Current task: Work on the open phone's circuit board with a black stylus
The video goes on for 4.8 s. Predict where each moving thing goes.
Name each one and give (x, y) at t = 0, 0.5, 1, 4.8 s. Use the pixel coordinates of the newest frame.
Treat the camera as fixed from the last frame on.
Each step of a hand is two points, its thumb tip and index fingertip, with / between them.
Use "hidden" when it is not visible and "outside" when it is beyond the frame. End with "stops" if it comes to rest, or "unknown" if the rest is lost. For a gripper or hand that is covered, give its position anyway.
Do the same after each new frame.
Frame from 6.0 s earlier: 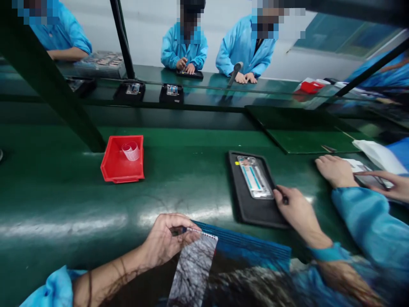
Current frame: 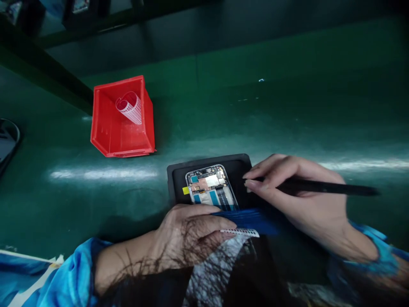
black stylus: (313, 186) (335, 275) (336, 287) (285, 167)
left hand: (227, 238)/(235, 227) (223, 230)/(233, 220) (225, 231)/(234, 223) unknown
right hand: (256, 186)/(275, 199) (296, 262)/(305, 279) (301, 275)/(289, 283) (237, 175)/(253, 183)

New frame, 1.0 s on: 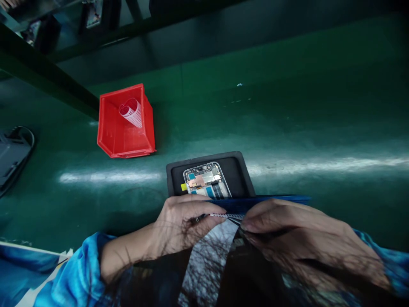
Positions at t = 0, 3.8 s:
black stylus: (304, 258) (269, 161)
right hand: (275, 250)/(268, 260) (228, 171)/(242, 177)

